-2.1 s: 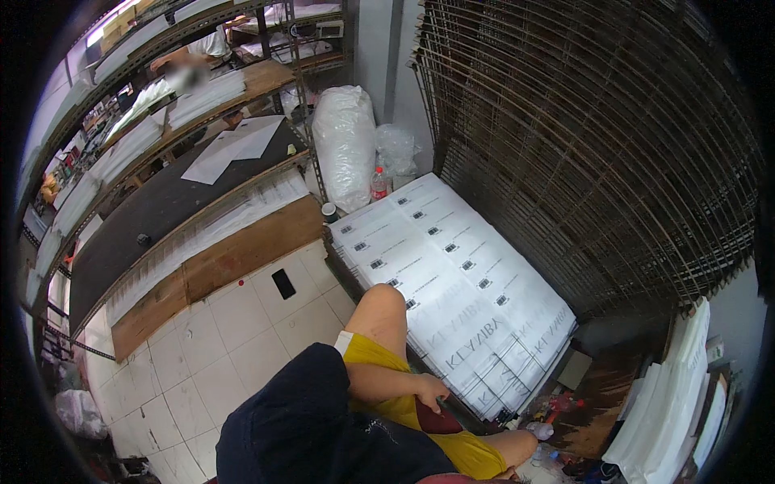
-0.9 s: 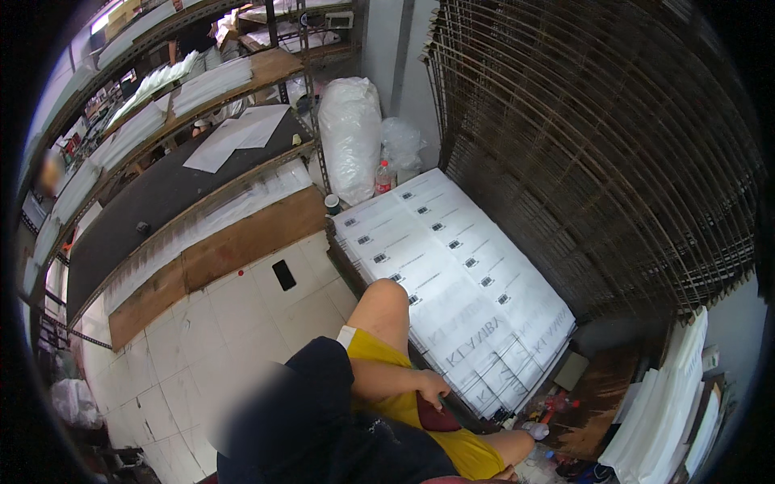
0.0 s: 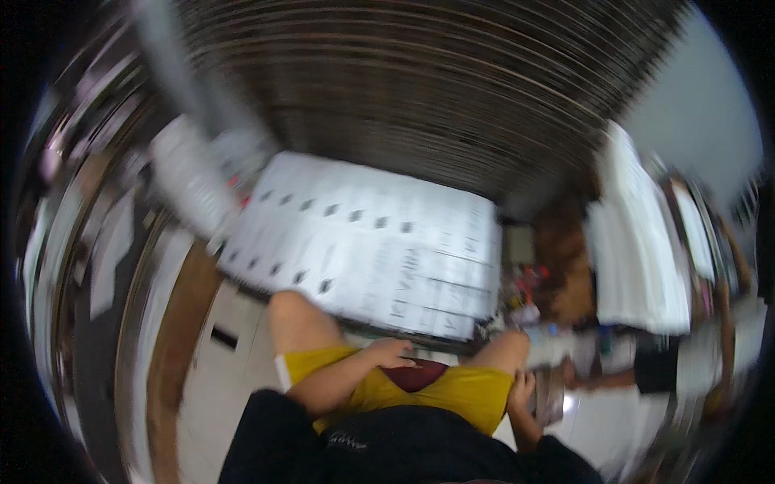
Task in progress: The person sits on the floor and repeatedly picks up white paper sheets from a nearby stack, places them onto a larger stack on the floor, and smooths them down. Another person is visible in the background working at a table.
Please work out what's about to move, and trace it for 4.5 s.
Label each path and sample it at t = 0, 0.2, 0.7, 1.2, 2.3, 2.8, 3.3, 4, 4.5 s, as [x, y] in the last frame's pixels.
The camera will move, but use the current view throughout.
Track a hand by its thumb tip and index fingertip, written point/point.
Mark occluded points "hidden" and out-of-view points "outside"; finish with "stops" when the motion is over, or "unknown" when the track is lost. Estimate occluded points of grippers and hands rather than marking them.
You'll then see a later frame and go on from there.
white printed KLAMBY sheet: [648, 240] [648, 240] [648, 240] [648, 240] [625, 246] [482, 257] [449, 278] [405, 257] [409, 291]
left hand: [412, 367]/[409, 349] [411, 363]/[406, 346] [402, 365]/[398, 347] [399, 356]/[394, 341] [599, 287]/[632, 186] [481, 220]/[481, 242] [417, 258]/[422, 260] [314, 387]/[302, 365] [317, 387]/[303, 365]
right hand: [518, 371]/[520, 373] [519, 367]/[520, 370] [521, 373]/[523, 377] [685, 307]/[695, 315] [702, 234]/[700, 207] [594, 243]/[547, 217] [461, 284]/[477, 237] [473, 276]/[474, 249] [456, 297]/[459, 277]

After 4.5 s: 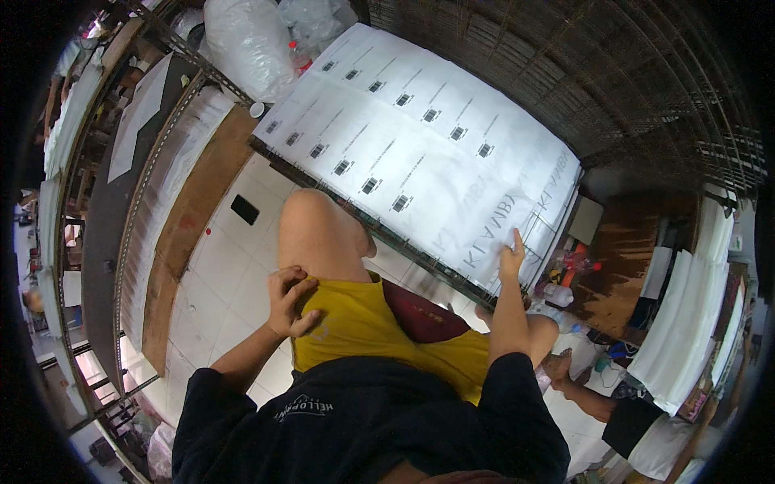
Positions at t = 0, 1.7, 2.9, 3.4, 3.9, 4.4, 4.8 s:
white printed KLAMBY sheet: [458, 218] [415, 186] stops
white printed KLAMBY sheet: hidden [700, 336] [558, 239] [507, 231] [450, 247] [497, 213] [485, 224]
left hand: [320, 313]/[311, 283] [411, 314]/[418, 292] [561, 286]/[556, 264] [491, 215]/[491, 219] [366, 280]/[358, 257] [324, 288]/[316, 274] [328, 286]/[320, 272]
right hand: [503, 247]/[516, 227] [690, 408]/[687, 439] [624, 306]/[651, 292] [526, 275]/[545, 251] [494, 293]/[470, 260] [556, 263]/[566, 243] [527, 268]/[535, 255]

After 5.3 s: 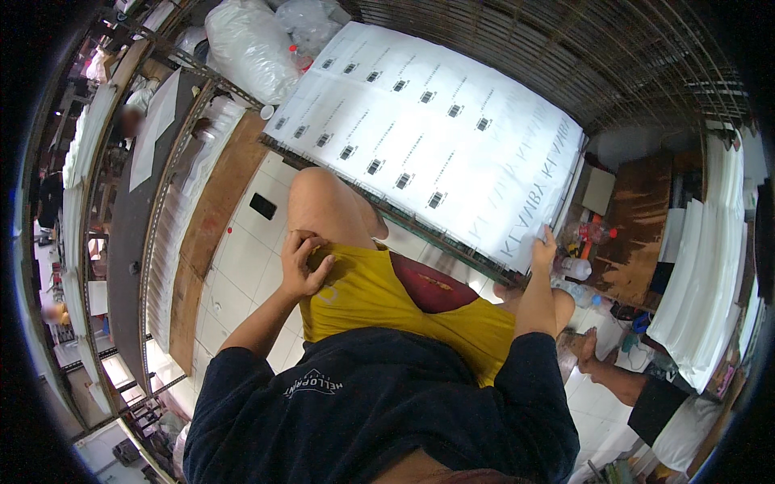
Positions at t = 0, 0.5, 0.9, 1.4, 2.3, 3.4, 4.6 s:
white printed KLAMBY sheet: hidden hidden [725, 299] [725, 299] [736, 293] [531, 178] [532, 162]
left hand: [330, 261]/[321, 247] [327, 265]/[319, 251] [317, 260]/[316, 249] [313, 256]/[311, 243] [325, 254]/[321, 246] [482, 125]/[482, 124] [471, 183]/[468, 167]
right hand: [535, 239]/[543, 223] [528, 239]/[538, 223] [556, 244]/[567, 223] [704, 384]/[709, 383] [749, 325]/[747, 319] [618, 181]/[617, 181] [541, 230]/[543, 224]

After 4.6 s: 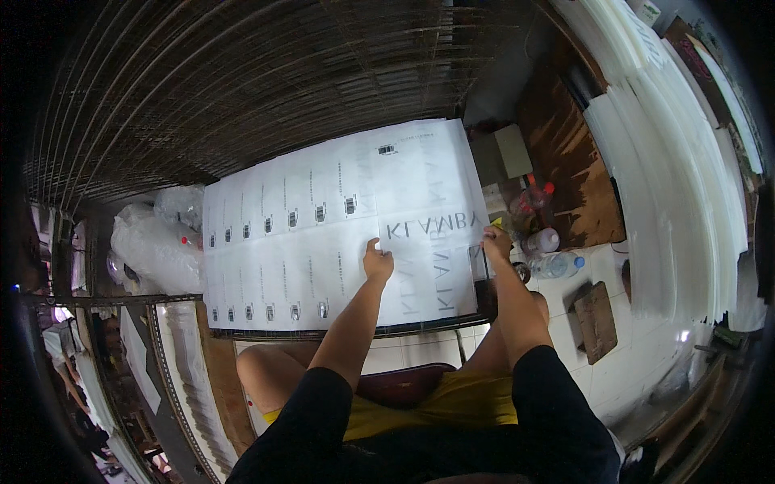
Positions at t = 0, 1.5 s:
left hand: [389, 253]/[377, 239] [407, 404]/[403, 388]
right hand: [487, 238]/[485, 230] [441, 293]/[439, 278]

